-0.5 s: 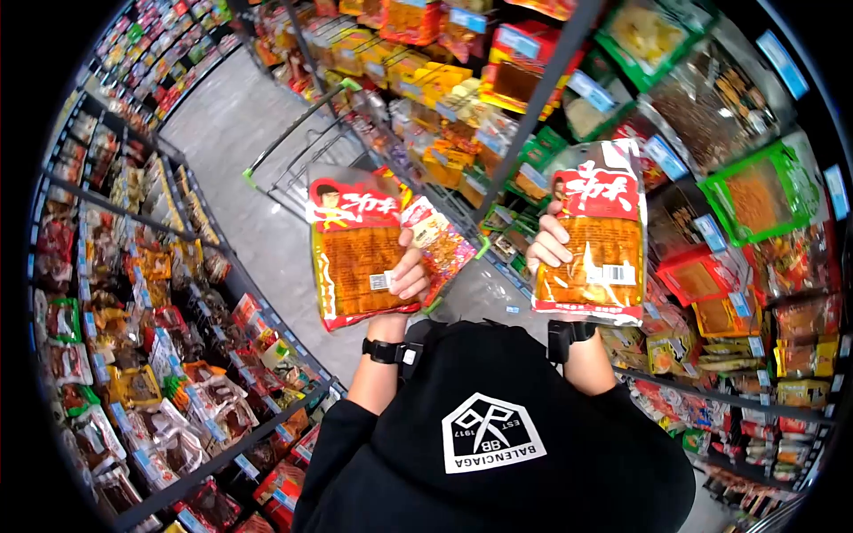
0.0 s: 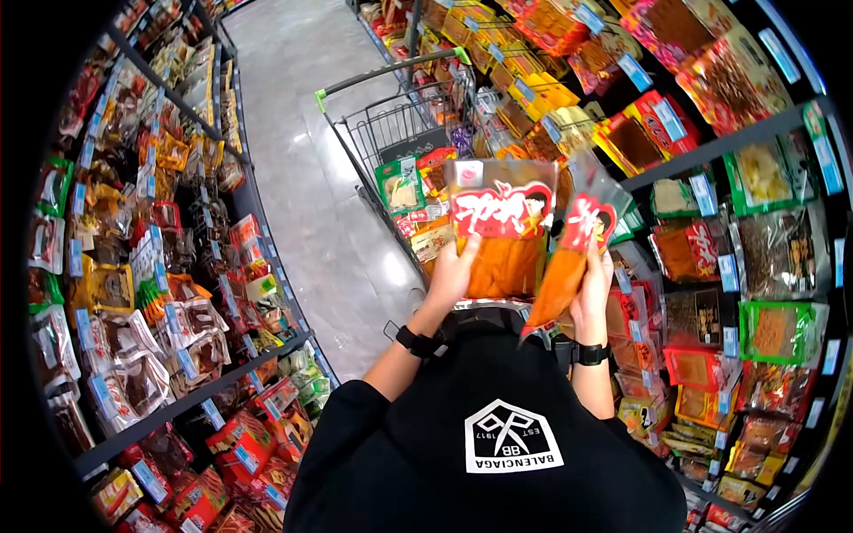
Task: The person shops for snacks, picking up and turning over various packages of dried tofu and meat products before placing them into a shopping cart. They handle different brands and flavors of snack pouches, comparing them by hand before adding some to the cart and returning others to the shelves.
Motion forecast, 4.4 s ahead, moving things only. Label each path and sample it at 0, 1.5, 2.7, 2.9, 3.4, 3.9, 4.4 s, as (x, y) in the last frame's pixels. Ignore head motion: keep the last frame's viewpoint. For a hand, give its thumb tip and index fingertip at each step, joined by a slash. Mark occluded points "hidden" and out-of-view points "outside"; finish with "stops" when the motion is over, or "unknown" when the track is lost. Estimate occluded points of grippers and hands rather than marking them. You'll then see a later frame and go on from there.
red and orange snack pouch: (501, 233) (442, 151) hidden hidden hidden hidden hidden
red and orange snack pouch: (573, 247) (445, 150) (426, 214) stops
wire shopping cart with green corners: (420, 173) (420, 173) (420, 173) (420, 173) (447, 267) (458, 305) (467, 320)
left hand: (475, 232)/(483, 233) (438, 294)/(429, 296) (319, 285)/(319, 289) (335, 292)/(334, 293) (425, 333)/(424, 328) (431, 376)/(428, 370) (405, 348)/(402, 341)
right hand: (594, 237)/(584, 228) (454, 153)/(460, 149) (467, 352)/(473, 352) (461, 386)/(462, 387) (458, 453)/(458, 450) (469, 468)/(469, 464) (475, 463)/(475, 459)

